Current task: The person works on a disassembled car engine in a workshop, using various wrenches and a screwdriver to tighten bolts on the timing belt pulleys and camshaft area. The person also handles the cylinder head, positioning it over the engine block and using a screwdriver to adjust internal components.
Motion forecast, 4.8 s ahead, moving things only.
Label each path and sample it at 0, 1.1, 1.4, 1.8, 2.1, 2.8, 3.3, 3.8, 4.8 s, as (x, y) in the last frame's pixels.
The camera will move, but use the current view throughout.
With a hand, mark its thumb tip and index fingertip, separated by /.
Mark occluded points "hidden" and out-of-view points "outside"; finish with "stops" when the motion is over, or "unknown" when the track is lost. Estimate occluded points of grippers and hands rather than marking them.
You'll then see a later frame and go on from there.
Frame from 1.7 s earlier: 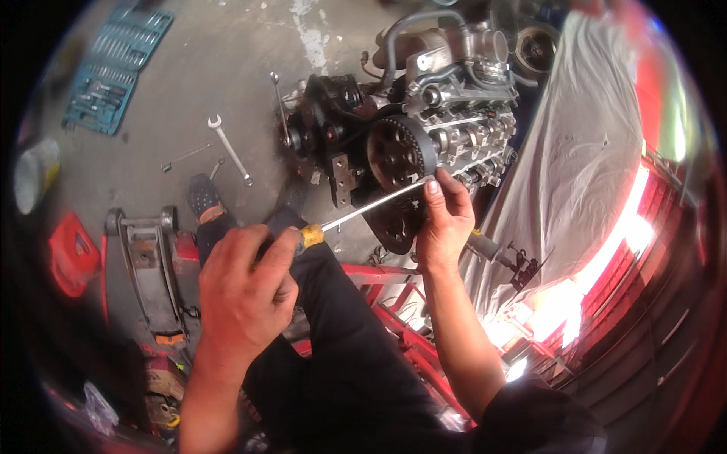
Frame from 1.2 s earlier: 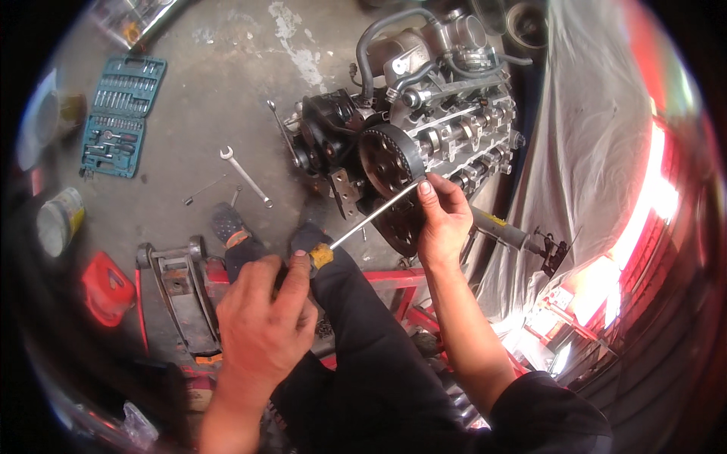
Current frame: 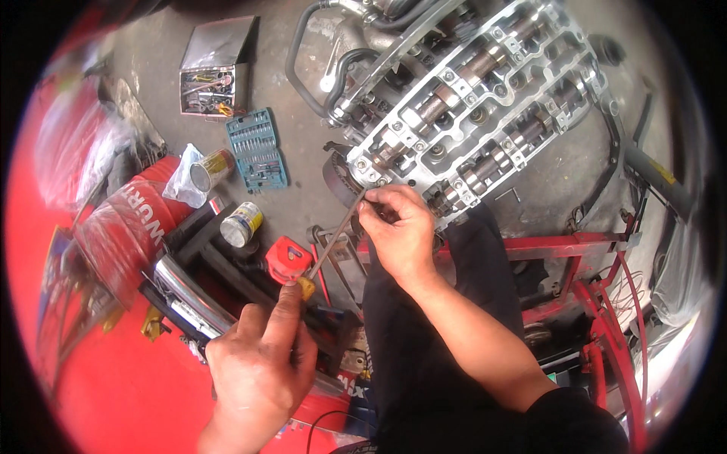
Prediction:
yellow and black screwdriver: (309, 279) (302, 277) (301, 274) (306, 277) (309, 264) (298, 277) (297, 269) (288, 280) (301, 285)
left hand: (288, 331)/(291, 287) (281, 331)/(282, 281) (279, 325)/(280, 277) (290, 333)/(289, 280) (309, 333)/(304, 266) (321, 317)/(295, 277) (296, 308)/(266, 276) (259, 289)/(249, 275) (286, 300)/(275, 290)
right hand: (363, 207)/(369, 198) (364, 212)/(368, 198) (363, 212)/(369, 198) (368, 213)/(371, 197) (375, 209)/(379, 192) (382, 203)/(386, 184) (371, 196)/(401, 163) (358, 199)/(390, 158) (357, 200)/(391, 160)

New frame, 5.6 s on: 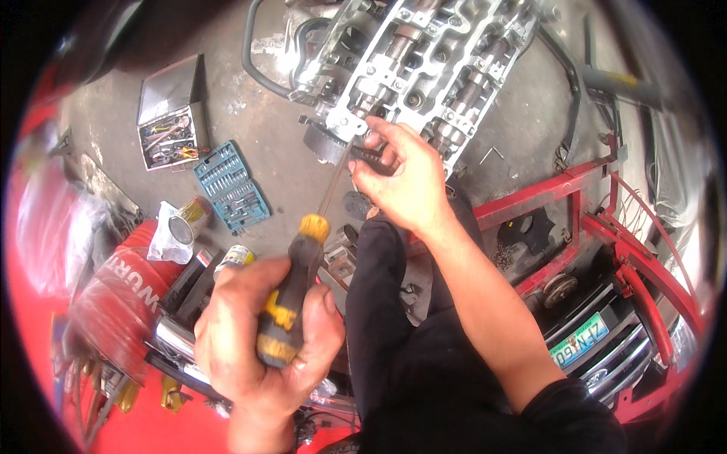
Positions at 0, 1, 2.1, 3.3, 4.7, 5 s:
yellow and black screwdriver: (314, 229) (310, 231) (309, 317) (333, 313) (346, 309) (347, 305)
left hand: (317, 291)/(279, 269) (344, 304)/(291, 273) (307, 352)/(294, 344) (327, 330)/(320, 327) (351, 327)/(348, 320) (353, 325)/(350, 318)
right hand: (356, 170)/(369, 122) (373, 165)/(367, 148) (385, 125)/(398, 118) (388, 117)/(397, 113) (423, 189)/(405, 165) (426, 176)/(413, 145)

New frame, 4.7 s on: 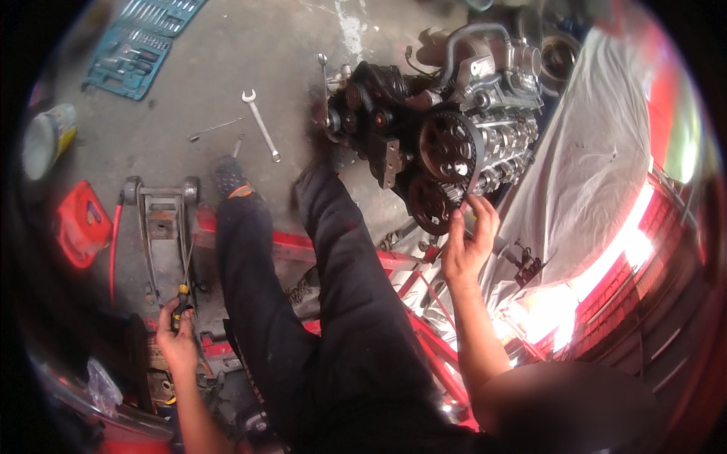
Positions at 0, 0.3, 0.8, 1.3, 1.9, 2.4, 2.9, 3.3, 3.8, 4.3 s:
yellow and black screwdriver: (184, 286) (186, 282) (206, 272) (289, 194) (261, 142) stops
left hand: (184, 316)/(179, 304) (188, 314)/(182, 301) (212, 300)/(204, 298) (294, 211)/(289, 217) (345, 227)/(336, 216) (369, 216)/(362, 202) (370, 216)/(362, 203) (371, 215)/(361, 202) (363, 215)/(357, 199) (364, 212)/(357, 197)
right hand: (458, 213)/(474, 195) (468, 208)/(489, 191) (454, 194)/(482, 174) (500, 200)/(507, 184) (525, 217)/(524, 198) (495, 215)/(521, 193) (497, 217)/(517, 193) (492, 212)/(511, 188) (473, 211)/(503, 187) (498, 217)/(499, 195)

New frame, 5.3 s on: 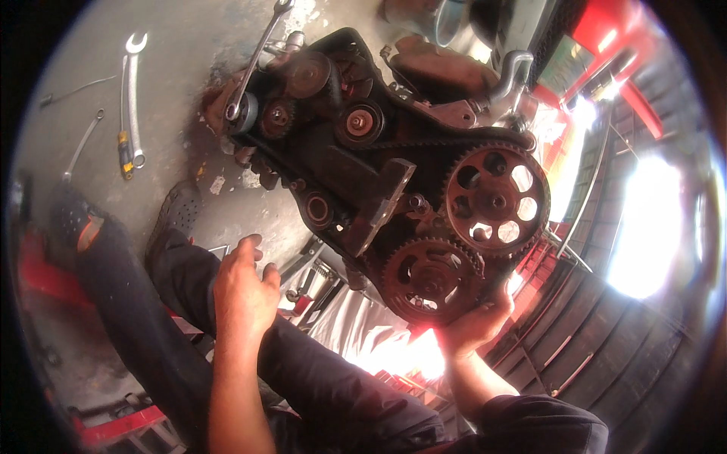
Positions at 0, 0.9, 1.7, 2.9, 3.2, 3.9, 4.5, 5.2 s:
right hand: (501, 284)/(490, 261) (508, 283)/(499, 254) (514, 280)/(504, 250) (551, 156)/(549, 134) (535, 119)/(514, 100) (540, 119)/(512, 102) (540, 119)/(514, 98) (533, 116)/(509, 100)

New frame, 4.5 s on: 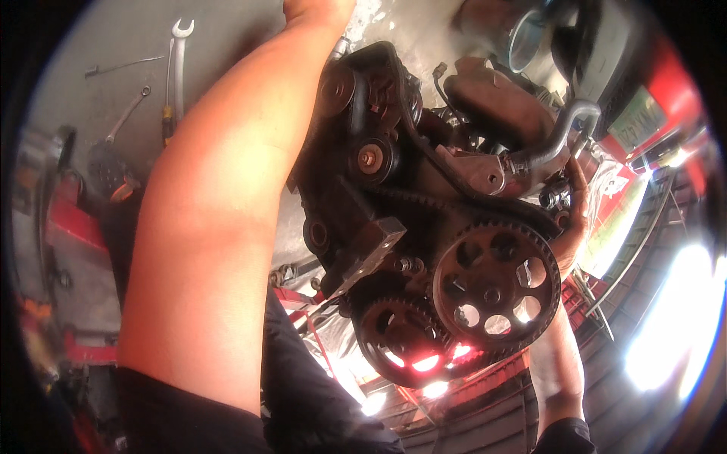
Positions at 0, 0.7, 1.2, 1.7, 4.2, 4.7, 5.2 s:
left hand: outside (341, 23)/outside (215, 202)/(190, 183) (519, 313)/(527, 265) (533, 346)/(592, 308) (538, 331)/(599, 290) (510, 306)/(538, 275)
right hand: (592, 190)/(571, 154) (587, 183)/(566, 154) (558, 189)/(561, 154) (570, 194)/(582, 163) unknown

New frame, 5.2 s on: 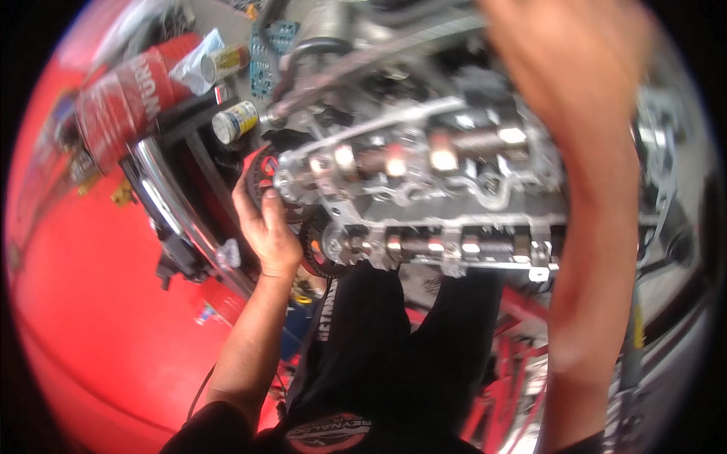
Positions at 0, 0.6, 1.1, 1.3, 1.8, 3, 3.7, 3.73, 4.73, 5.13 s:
left hand: (268, 189)/(254, 170) (286, 220)/(279, 177) (384, 215)/(391, 206) (381, 213)/(391, 202) (370, 211)/(374, 201) (398, 199)/(404, 176) (394, 187)/(410, 155) (395, 186)/(410, 155) (374, 177)/(392, 158) (351, 183)/(369, 168)
right hand: outside (263, 33)/outside outside outside outside unknown

